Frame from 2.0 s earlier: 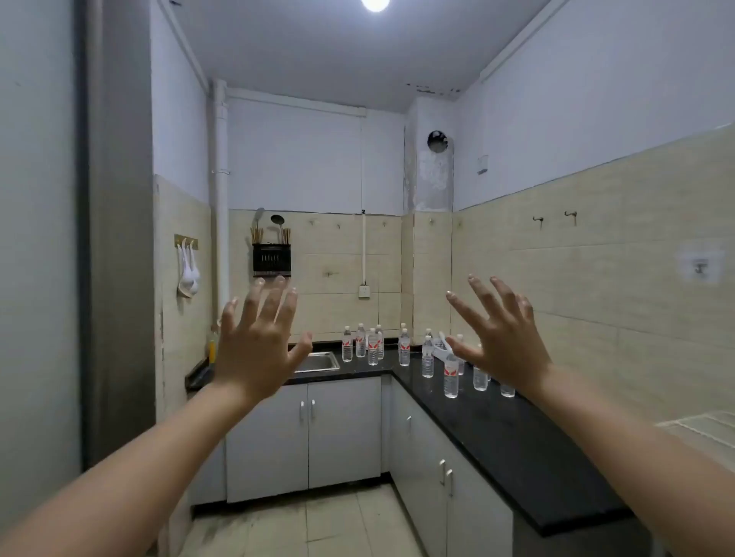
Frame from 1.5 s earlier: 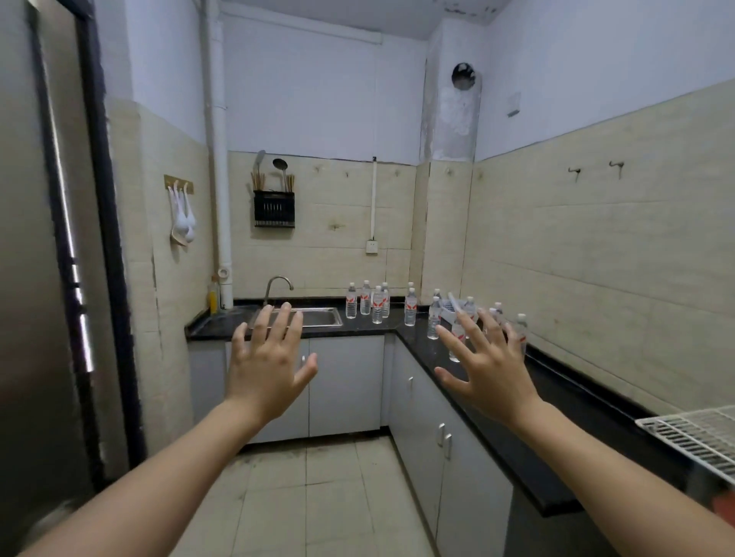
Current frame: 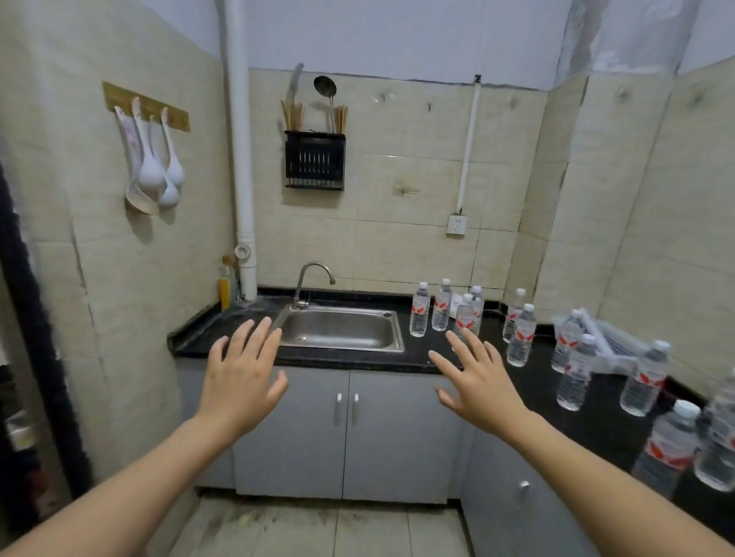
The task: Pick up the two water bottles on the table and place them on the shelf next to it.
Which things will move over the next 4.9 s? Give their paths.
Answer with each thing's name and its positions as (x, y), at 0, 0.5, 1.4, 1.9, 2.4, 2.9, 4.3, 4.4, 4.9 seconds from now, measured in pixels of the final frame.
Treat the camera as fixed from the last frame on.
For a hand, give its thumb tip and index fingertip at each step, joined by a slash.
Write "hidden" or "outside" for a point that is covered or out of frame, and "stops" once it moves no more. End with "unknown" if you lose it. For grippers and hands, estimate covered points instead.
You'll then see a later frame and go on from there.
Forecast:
clear water bottle with red label: (419, 310) (419, 310) (419, 310) (419, 310) (418, 309) (423, 307) (553, 406) (559, 437) outside
clear water bottle with red label: (464, 318) (464, 318) (464, 318) (464, 318) (462, 321) (452, 314) (565, 428) (567, 467) outside
left hand: (279, 373)/(268, 348) (322, 306)/(316, 290) (406, 338)/(398, 329) (417, 333)/(406, 321) (423, 320)/(408, 307) (429, 315)/(420, 306) (552, 430)/(568, 415) (557, 470)/(574, 449) outside
right hand: (445, 410)/(440, 367) (429, 363)/(429, 336) (448, 351)/(460, 338) (449, 338)/(469, 328) (451, 328)/(472, 325) (445, 321)/(459, 316) (555, 446)/(586, 449) (558, 486)/(588, 498) outside

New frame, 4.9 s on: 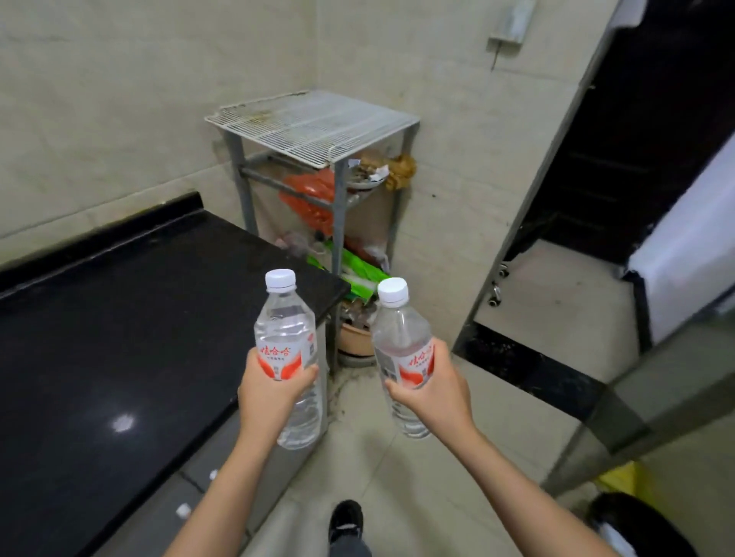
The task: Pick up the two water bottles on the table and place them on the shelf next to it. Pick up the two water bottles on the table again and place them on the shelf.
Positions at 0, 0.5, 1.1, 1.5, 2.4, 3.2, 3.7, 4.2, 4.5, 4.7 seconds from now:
clear water bottle with red label: (288, 358) (378, 241) (358, 98) (307, 84) (231, 97) (275, 79) (278, 87) (278, 87) hidden hidden
clear water bottle with red label: (404, 358) (474, 236) (458, 76) (395, 49) (319, 50) (330, 39) (330, 39) hidden hidden hidden
left hand: (317, 368)/(285, 347) (402, 231)/(378, 223) (407, 86)/(381, 67) (356, 64)/(333, 49) (284, 64)/(265, 50) (317, 56)/(294, 50) (292, 74)/(265, 66) (281, 142)/(261, 145) (377, 209)/(369, 221) (461, 259)/(468, 280)
right hand: (385, 382)/(411, 344) (454, 261)/(481, 241) (438, 100)/(457, 79) (381, 61)/(393, 47) (309, 58)/(319, 48) (343, 70)/(346, 51) (322, 65)/(317, 55) (290, 120)/(269, 116) (348, 171)/(320, 168) (395, 217)/(371, 222)

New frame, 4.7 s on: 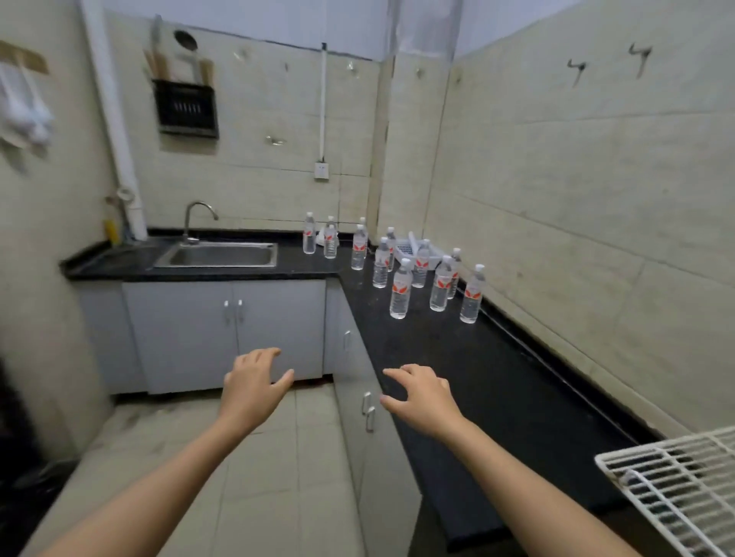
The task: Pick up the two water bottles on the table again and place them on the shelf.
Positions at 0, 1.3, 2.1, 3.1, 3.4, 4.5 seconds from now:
clear water bottle with red label: (309, 234) (309, 234) (309, 234) (309, 234) (307, 234) (324, 243)
left hand: (290, 365)/(276, 345) (197, 287)/(192, 283) (273, 253)/(272, 252) (305, 238)/(297, 234) (310, 235)/(302, 231) (323, 242)/(322, 237)
right hand: (380, 391)/(382, 363) (244, 291)/(247, 280) (302, 262)/(311, 255) (321, 240)/(337, 234) (319, 240)/(337, 233) (325, 243)/(339, 236)

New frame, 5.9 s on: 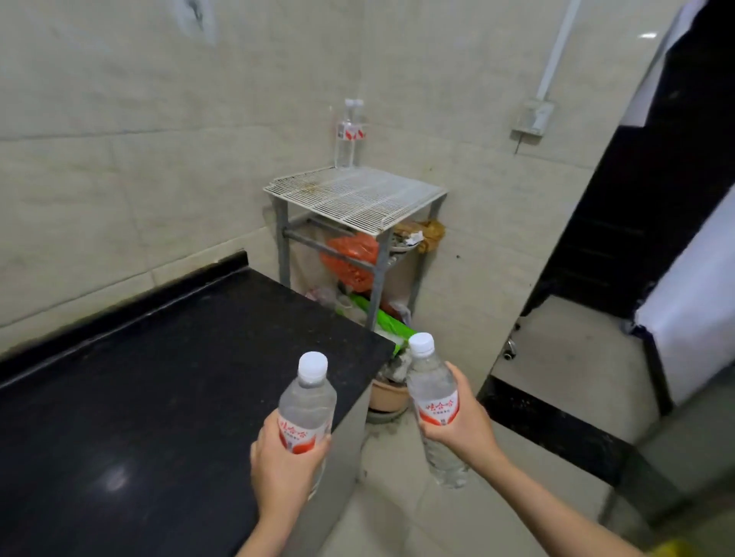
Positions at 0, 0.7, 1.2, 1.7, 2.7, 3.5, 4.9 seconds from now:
clear water bottle with red label: (304, 425) (438, 275) (421, 170) (379, 144) (369, 145) (374, 133) (378, 133)
clear water bottle with red label: (436, 409) (522, 283) (484, 184) (437, 155) (374, 140) (373, 143) (390, 134)
left hand: (330, 437)/(293, 413) (449, 288)/(430, 270) (426, 191)/(415, 166) (387, 155)/(368, 143) (368, 154)/(352, 145) (374, 140)/(360, 137) (354, 161)/(338, 146)
right hand: (418, 423)/(436, 365) (509, 286)/(524, 254) (470, 190)/(495, 167) (429, 158)/(442, 138) (370, 147)/(374, 134) (369, 159)/(372, 147) (363, 160)/(366, 137)

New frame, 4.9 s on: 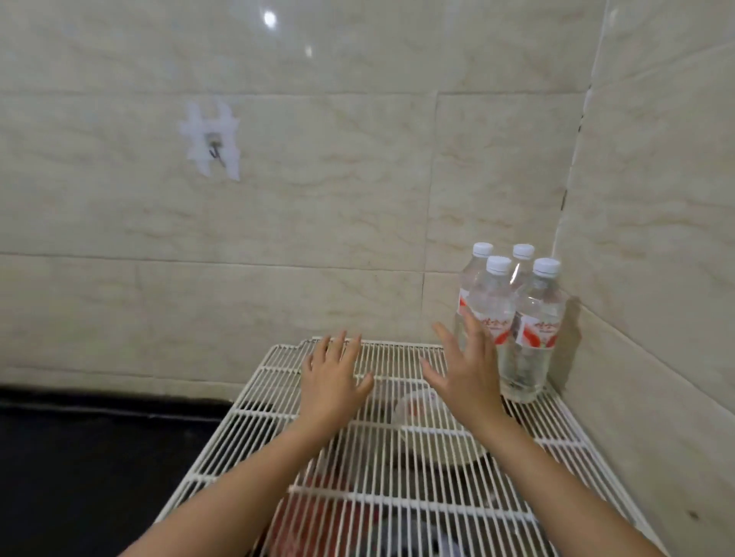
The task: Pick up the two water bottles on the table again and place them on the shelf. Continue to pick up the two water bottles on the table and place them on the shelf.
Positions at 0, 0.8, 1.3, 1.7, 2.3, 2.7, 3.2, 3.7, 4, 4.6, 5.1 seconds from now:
right hand: (421, 366)/(439, 323) outside unknown

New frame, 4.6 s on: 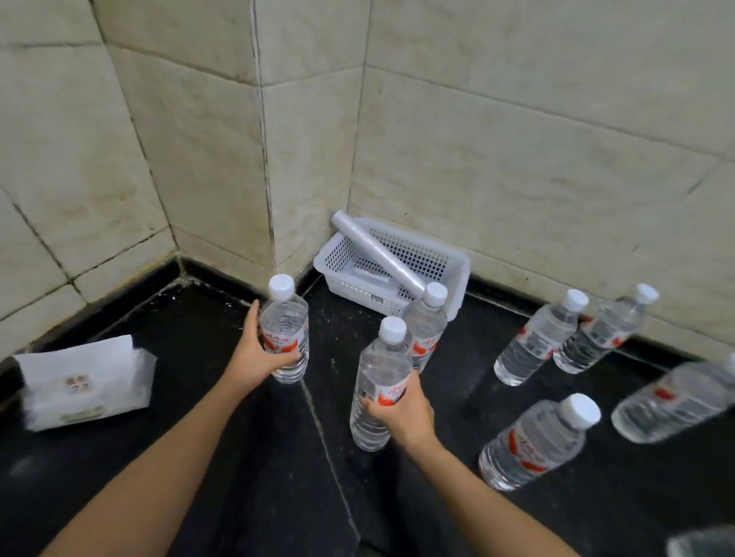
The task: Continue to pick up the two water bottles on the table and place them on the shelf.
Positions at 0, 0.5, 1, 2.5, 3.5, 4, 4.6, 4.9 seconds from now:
clear water bottle with red label: (380, 385) (384, 390) (471, 483) hidden hidden hidden hidden outside
clear water bottle with red label: (284, 331) (306, 352) (382, 450) hidden hidden hidden outside hidden
left hand: (301, 359)/(260, 301) (328, 374)/(299, 335) (407, 479)/(380, 428) unknown
right hand: (359, 402)/(387, 371) (362, 410)/(392, 374) (449, 490)/(478, 461) unknown

